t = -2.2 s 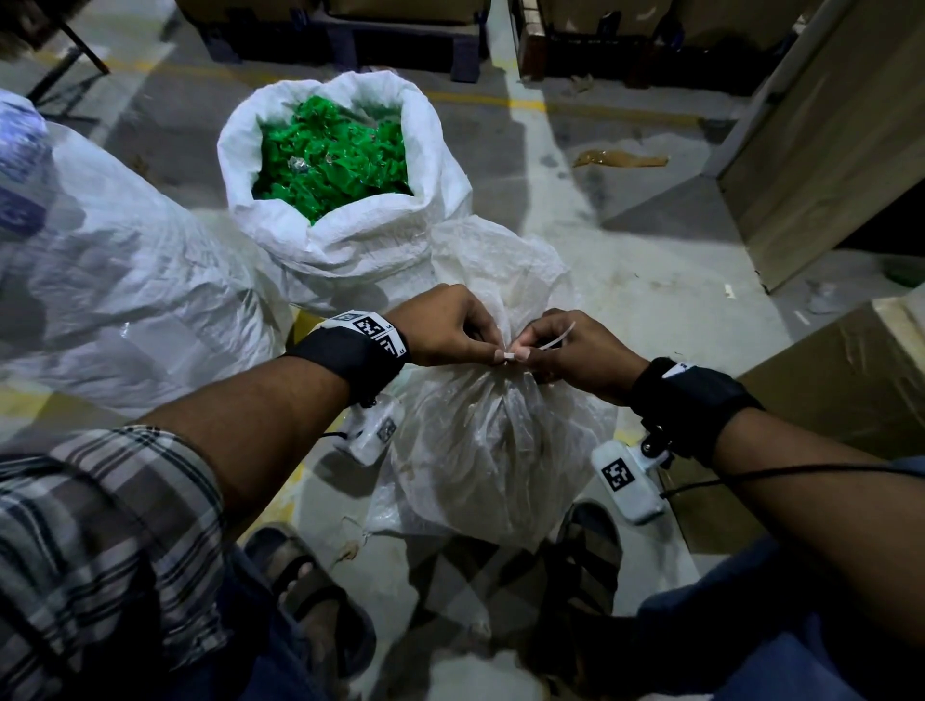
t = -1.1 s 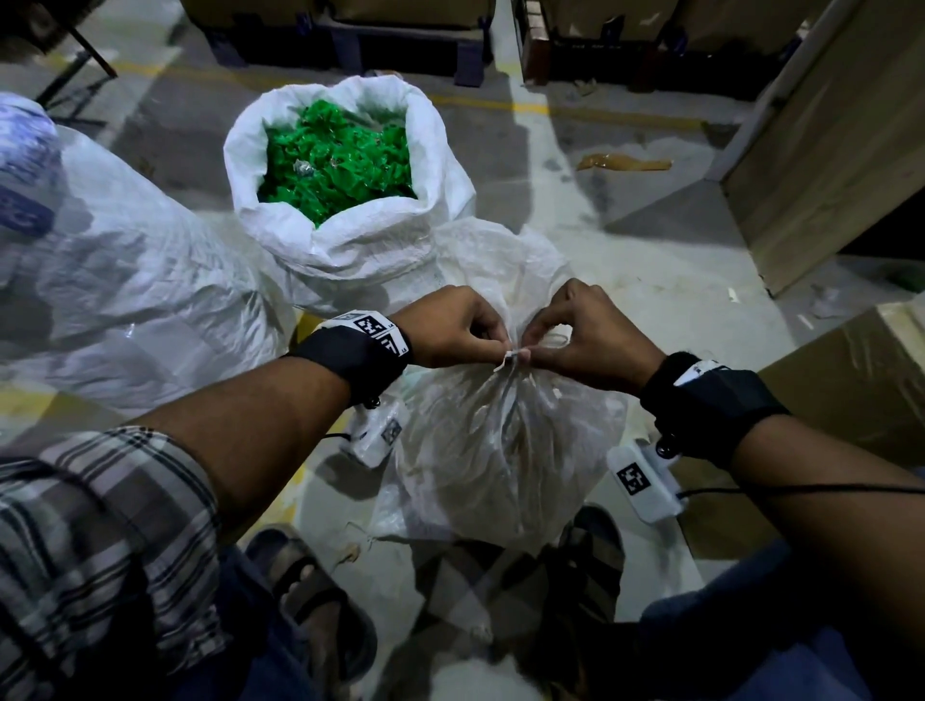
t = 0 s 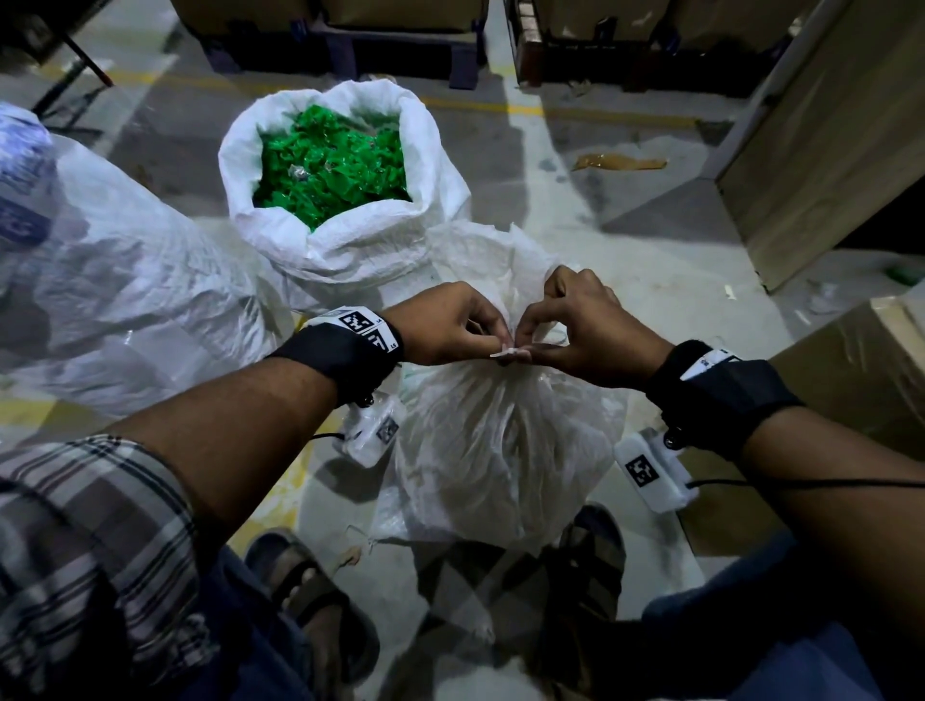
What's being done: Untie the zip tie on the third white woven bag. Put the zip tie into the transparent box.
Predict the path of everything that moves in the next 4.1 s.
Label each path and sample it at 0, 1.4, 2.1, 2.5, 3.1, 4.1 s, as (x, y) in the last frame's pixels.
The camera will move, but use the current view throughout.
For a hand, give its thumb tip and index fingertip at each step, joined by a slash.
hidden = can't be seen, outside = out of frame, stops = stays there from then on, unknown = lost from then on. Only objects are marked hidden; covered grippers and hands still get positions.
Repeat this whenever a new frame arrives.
white zip tie: (510, 353) (509, 356) (525, 266) (586, 218) (597, 204) outside
left hand: (499, 346)/(508, 354) (505, 338)/(496, 347) (516, 237)/(520, 243) (548, 312)/(540, 313) (537, 287)/(536, 299) (918, 362)/(905, 367)
right hand: (511, 354)/(516, 343) (509, 384)/(519, 359) (519, 317)/(522, 333) (568, 253)/(563, 264) (586, 254)/(631, 240) outside

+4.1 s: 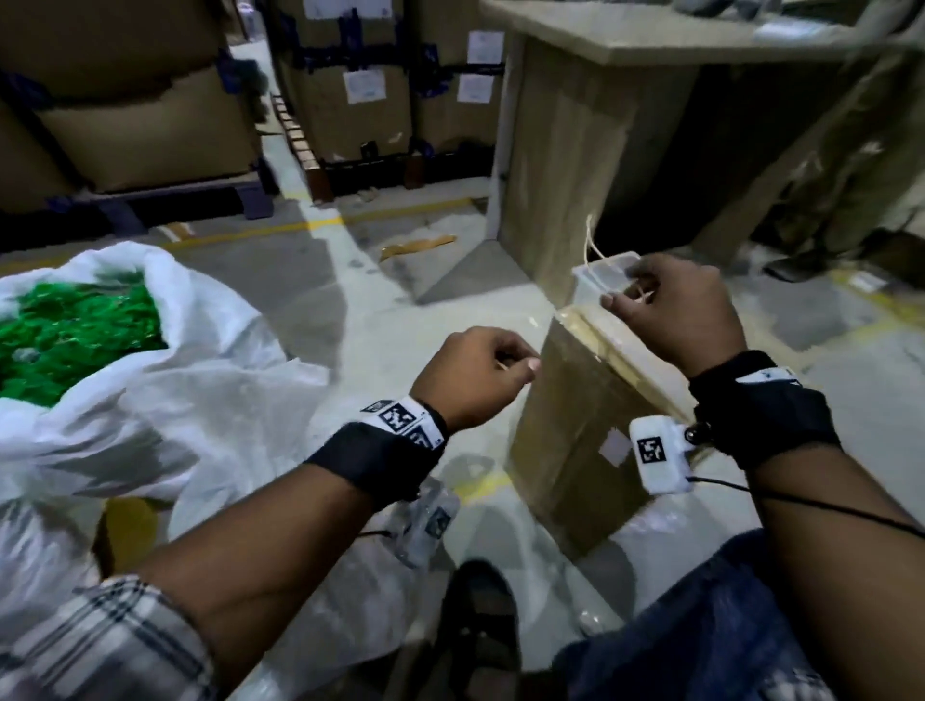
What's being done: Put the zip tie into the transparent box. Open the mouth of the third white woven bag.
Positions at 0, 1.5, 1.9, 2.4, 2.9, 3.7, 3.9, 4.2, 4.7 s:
white woven bag of clear plastic pieces: (311, 556) (311, 556) (311, 556) (276, 525) (310, 509) (295, 457) (278, 427) (314, 471) (315, 488)
left hand: (538, 361)/(540, 365) (437, 345)/(434, 301) (188, 387)/(181, 347) (193, 502)/(178, 504) (254, 487)/(229, 474) (177, 389)/(144, 397) (146, 338)/(104, 347) (199, 379)/(155, 430) (258, 425)/(247, 389)
right hand: (606, 297)/(626, 272) (447, 331)/(458, 333) (281, 390)/(286, 369) (213, 407)/(200, 361) (326, 454)/(320, 449) (306, 356)/(334, 329) (324, 305)/(348, 282) (364, 356)/(384, 354) (310, 410)/(332, 409)

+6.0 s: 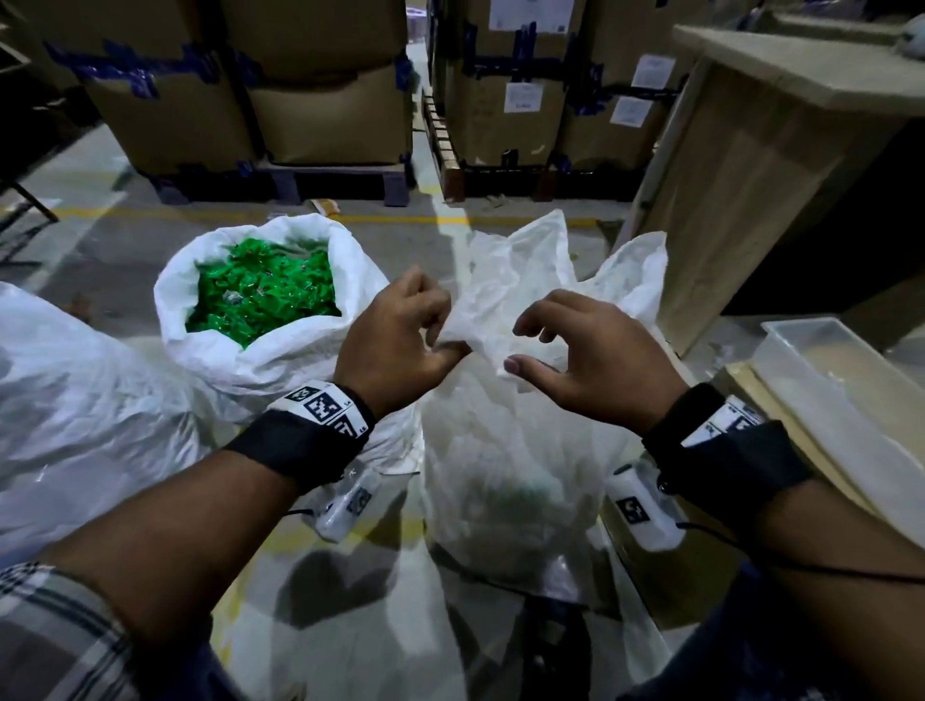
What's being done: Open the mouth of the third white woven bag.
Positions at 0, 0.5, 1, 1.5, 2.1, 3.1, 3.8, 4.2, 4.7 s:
white woven bag of clear plastic pieces: (520, 426) (547, 444) (565, 421) (588, 399) (551, 449) (552, 460) (556, 458) (545, 467) (541, 460)
left hand: (474, 341)/(441, 332) (508, 381)/(489, 351) (494, 368)/(484, 318) (496, 251)/(515, 239) (481, 311)/(512, 309) (502, 376)/(509, 360) (544, 388)/(538, 365) (515, 393)/(520, 391) (531, 411)/(533, 396)
right hand: (510, 363)/(521, 336) (545, 409)/(548, 366) (652, 353)/(645, 349) (724, 314)/(698, 273) (630, 390)/(604, 382) (642, 403)/(623, 391) (647, 403)/(614, 389) (605, 394)/(600, 396) (606, 431)/(589, 412)

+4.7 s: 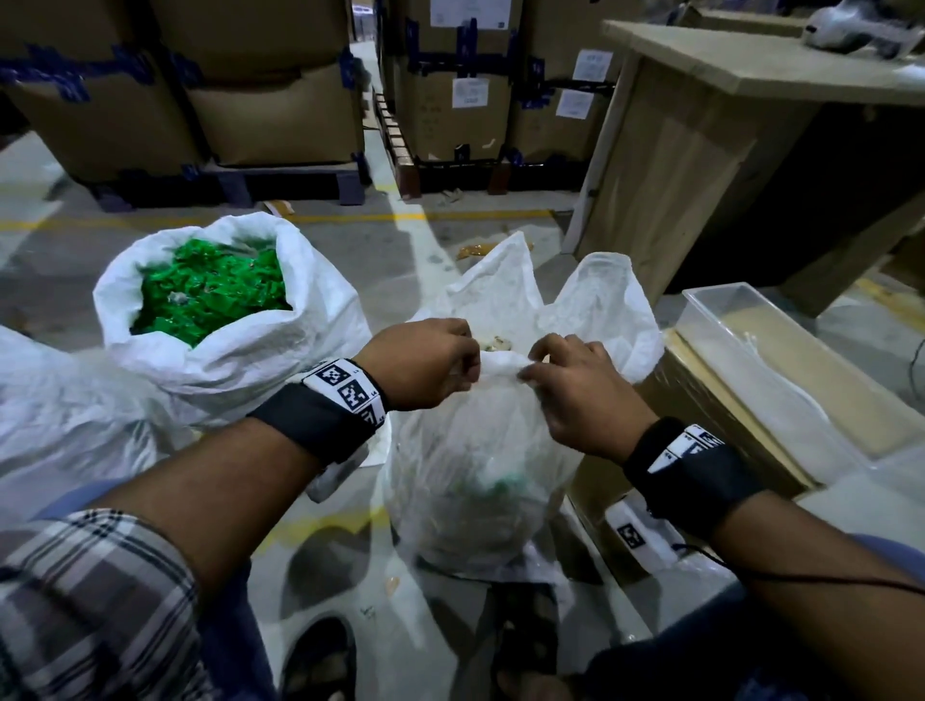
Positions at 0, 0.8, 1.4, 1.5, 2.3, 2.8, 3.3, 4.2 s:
white woven bag of clear plastic pieces: (484, 426) (492, 426) (492, 406) (489, 398) (485, 432) (470, 437) (439, 489) (440, 488)
left hand: (472, 382)/(474, 368) (460, 373)/(466, 370) (459, 367)/(459, 363) (468, 354)/(468, 356) (452, 388)/(469, 375) (428, 355)/(433, 355) (327, 392)/(335, 388) (432, 369)/(431, 334)
right hand: (541, 395)/(526, 379) (535, 405)/(522, 386) (537, 361)/(539, 372) (545, 358)/(542, 365) (532, 400)/(511, 383) (532, 381)/(543, 364) (567, 388)/(578, 379) (510, 338)/(521, 337)

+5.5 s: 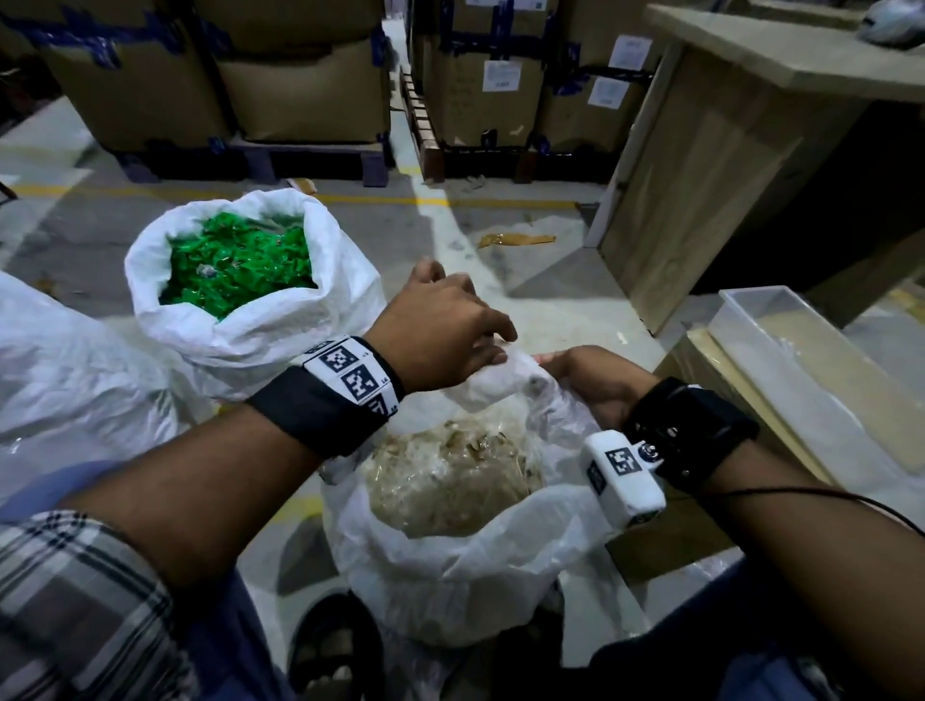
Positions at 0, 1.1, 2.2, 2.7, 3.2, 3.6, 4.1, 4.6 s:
white woven bag of clear plastic pieces: (455, 506) (445, 510) (424, 523) (416, 512) (416, 489) (435, 480) (447, 447) (463, 463)
left hand: (504, 354)/(508, 331) (486, 371)/(485, 362) (472, 381)/(479, 366) (423, 349)/(417, 336) (385, 341)/(384, 351) (435, 320)/(434, 295) (477, 415)/(485, 386) (478, 416)/(498, 402)
right hand: (535, 384)/(513, 374) (531, 395)/(521, 389) (510, 399)/(510, 396) (506, 410)/(520, 426) (503, 375)/(529, 385) (519, 401)/(523, 407) (569, 399)/(524, 386) (538, 383)/(565, 419)

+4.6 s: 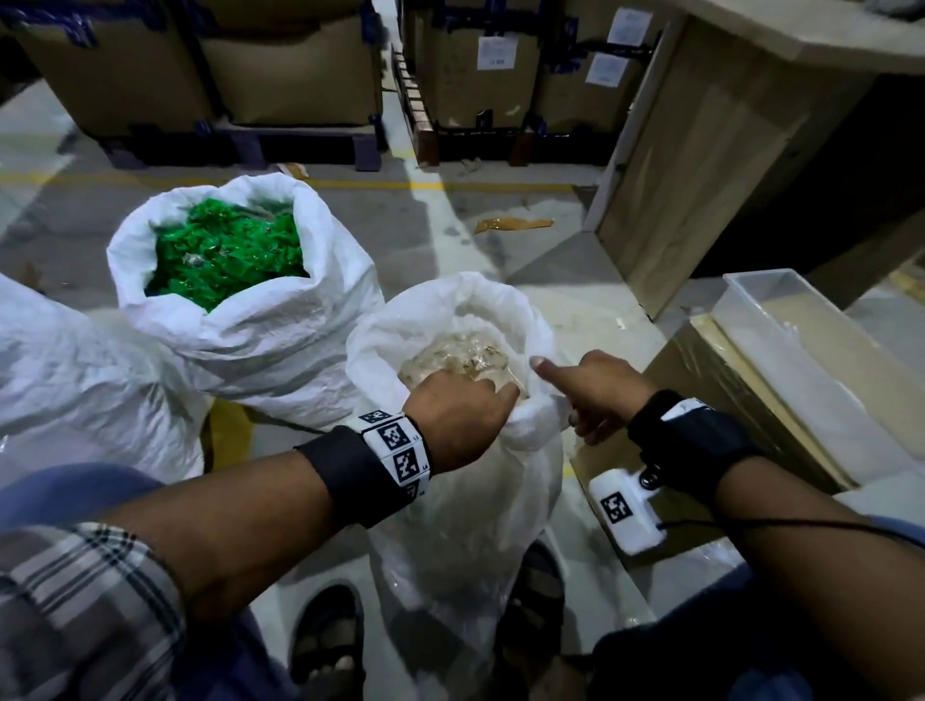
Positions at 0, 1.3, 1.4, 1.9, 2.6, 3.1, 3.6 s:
white woven bag of clear plastic pieces: (462, 455) (474, 425) (480, 423) (482, 444) (458, 440) (455, 415) (437, 425)
left hand: (477, 408)/(497, 393) (461, 344)/(469, 325) (448, 346)/(462, 328) (464, 404)/(469, 344) (416, 368)/(429, 342) (411, 339)/(418, 325) (396, 379)/(392, 368)
right hand: (538, 372)/(566, 409) (580, 332)/(552, 327) (583, 336)/(546, 331) (568, 349)/(569, 357) (562, 338)/(548, 354) (597, 364)/(570, 349) (568, 385)/(562, 395)

